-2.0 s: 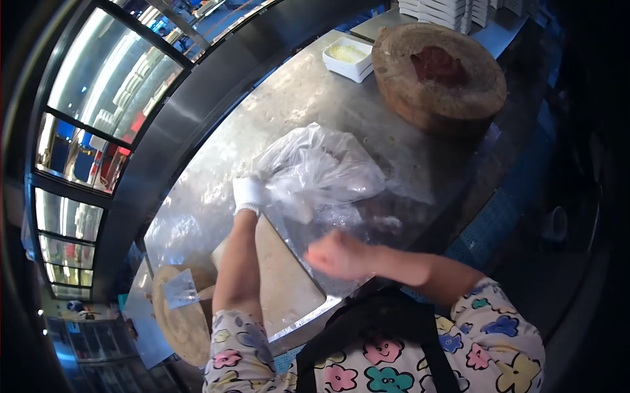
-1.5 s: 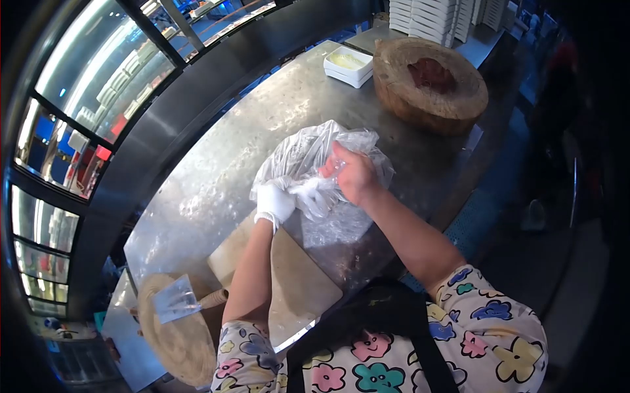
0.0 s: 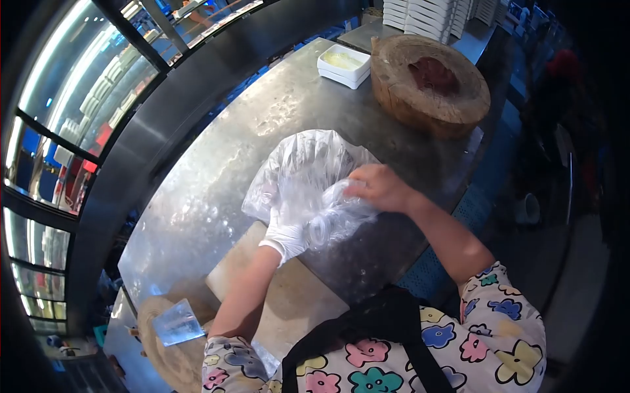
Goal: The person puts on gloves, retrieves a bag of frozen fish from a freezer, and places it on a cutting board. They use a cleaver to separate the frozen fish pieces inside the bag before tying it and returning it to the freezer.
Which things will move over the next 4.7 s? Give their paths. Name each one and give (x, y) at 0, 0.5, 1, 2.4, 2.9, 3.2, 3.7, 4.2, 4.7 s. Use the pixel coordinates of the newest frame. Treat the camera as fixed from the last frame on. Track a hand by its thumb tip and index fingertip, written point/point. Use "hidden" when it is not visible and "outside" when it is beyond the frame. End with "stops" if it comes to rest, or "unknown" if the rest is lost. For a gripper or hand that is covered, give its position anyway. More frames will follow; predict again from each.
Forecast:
clear plastic bag of fish: (313, 185) (309, 190) (311, 190) (314, 212) (315, 212) (310, 221) (315, 224) stops
steel cleaver with wooden handle: (179, 323) (179, 323) (179, 323) (179, 323) (179, 323) (179, 323) (173, 335) (333, 274) (349, 260)
pinkish oval fish piece: hidden hidden hidden hidden (311, 243) (311, 243) (311, 243) (308, 233) (298, 265)
left hand: (316, 214)/(321, 199) (274, 207)/(276, 203) (271, 205)/(276, 195) (233, 244)/(234, 228) (261, 239)/(263, 228) (269, 311)/(271, 295) (287, 349)/(285, 337) (323, 262)/(312, 240) (302, 266)/(298, 246)
right hand: (349, 198)/(353, 188) (399, 198)/(404, 196) (338, 204)/(338, 196) (388, 266)/(384, 239) (337, 251)/(329, 229) (315, 333)/(306, 319) (212, 335)/(200, 324) (368, 311)/(366, 307) (391, 303)/(389, 295)

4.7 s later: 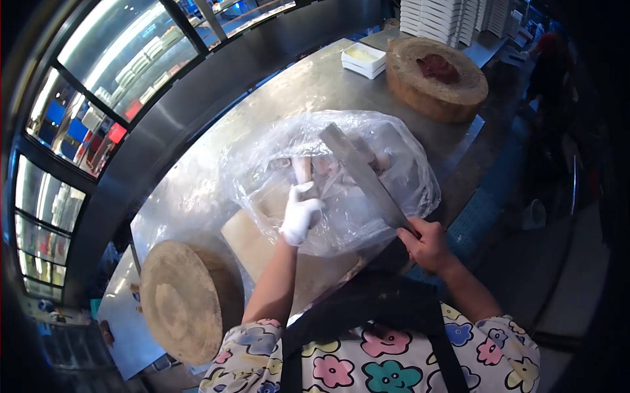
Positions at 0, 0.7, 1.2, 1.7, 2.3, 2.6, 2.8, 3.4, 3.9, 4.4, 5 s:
steel cleaver with wooden handle: (362, 177) (266, 227) (244, 229) (251, 221) (340, 192) (348, 205) (354, 194) (244, 203) (249, 219) (247, 231) (334, 176)
pinkish oval fish piece: (314, 208) (289, 235) (287, 237) (294, 233) (320, 197) (320, 197) hidden hidden hidden hidden hidden
white tapered fish piece: (302, 169) (302, 169) (302, 169) (302, 169) (295, 162) (304, 163) (290, 179) (296, 234) (295, 238) (294, 244) (290, 179)
left hand: (318, 205)/(316, 189) (294, 247)/(277, 235) (295, 250)/(282, 243) (306, 250)/(284, 240) (312, 175)/(295, 152) (307, 168)/(296, 154) (292, 185)/(297, 173) (297, 258)/(280, 244) (299, 258)/(281, 246) (300, 253)/(285, 247) (292, 176)/(292, 170)
right hand: (400, 231)/(397, 226) (331, 244)/(339, 242) (316, 241)/(317, 239) (317, 245)/(317, 244) (389, 243)/(397, 244) (383, 255)/(392, 256) (382, 243)/(391, 247) (320, 226)/(332, 224) (314, 227)/(319, 225) (317, 241)/(321, 237) (384, 228)/(393, 235)

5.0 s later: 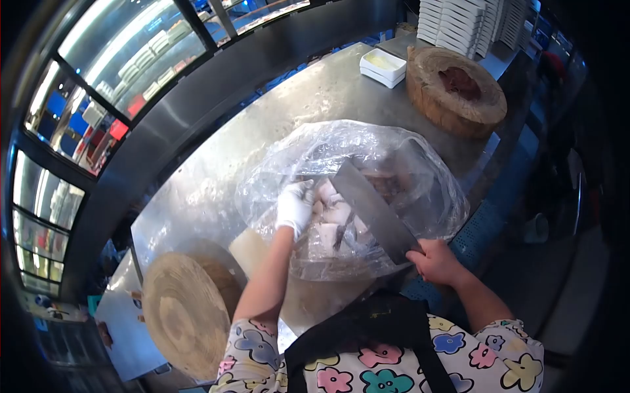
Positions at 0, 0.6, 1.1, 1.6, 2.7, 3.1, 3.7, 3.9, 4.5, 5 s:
steel cleaver with wooden handle: (372, 211) (352, 213) (359, 212) (321, 235) (286, 233) (333, 189) (336, 233) (344, 208) (312, 234) (195, 159)
grey fish piece: hidden (294, 163) (272, 184) (304, 242) (309, 245) (320, 202) hidden hidden hidden hidden
reddish-grey flat fish piece: hidden hidden hidden (299, 157) (299, 157) (305, 157) (314, 157) (302, 154) (306, 251) (301, 248)
left hand: (310, 192)/(310, 186) (303, 176)/(291, 154) (271, 175)/(275, 173) (308, 254)/(298, 248) (317, 262)/(298, 245) (321, 209)/(312, 193) (315, 145)/(309, 138) (307, 144)/(312, 143) (303, 253)/(302, 249) (293, 254)/(291, 256)
right hand: (408, 255)/(416, 262) (385, 245)/(393, 245) (391, 258)/(399, 262) (364, 256)/(372, 252) (341, 252)/(340, 250) (374, 233)/(380, 234) (372, 264)/(378, 264) (369, 248)/(377, 253) (359, 260)/(367, 256) (284, 216)/(299, 212)

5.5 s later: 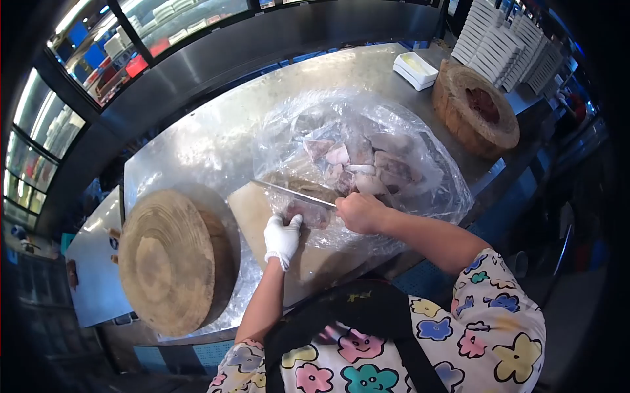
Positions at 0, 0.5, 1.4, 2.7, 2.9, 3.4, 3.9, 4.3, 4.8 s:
steel cleaver with wooden handle: (295, 194) (287, 198) (312, 198) (299, 200) (341, 169) (409, 165) (341, 210) (359, 174) (301, 115)
reddish-grey flat fish piece: (307, 212) (305, 216) (309, 218) (321, 216) (331, 180) hidden hidden hidden hidden
broad grey fish piece: hidden hidden hidden hidden hidden hidden (363, 133) (319, 176) (318, 207)
left hand: (296, 217)/(289, 218) (296, 218)/(290, 223) (313, 227)/(312, 240) (335, 224)/(300, 201) (337, 187)/(316, 159) (368, 131)/(367, 129) (335, 145)/(358, 136) (312, 201)/(304, 164) (316, 231)/(300, 223)
right hand: (345, 214)/(345, 213) (341, 215)/(339, 214) (358, 229)/(365, 226) (345, 224)/(345, 220) (379, 208)/(383, 207) (434, 208)/(438, 213) (378, 246)/(381, 247) (380, 216)/(385, 217) (364, 181)/(372, 177)

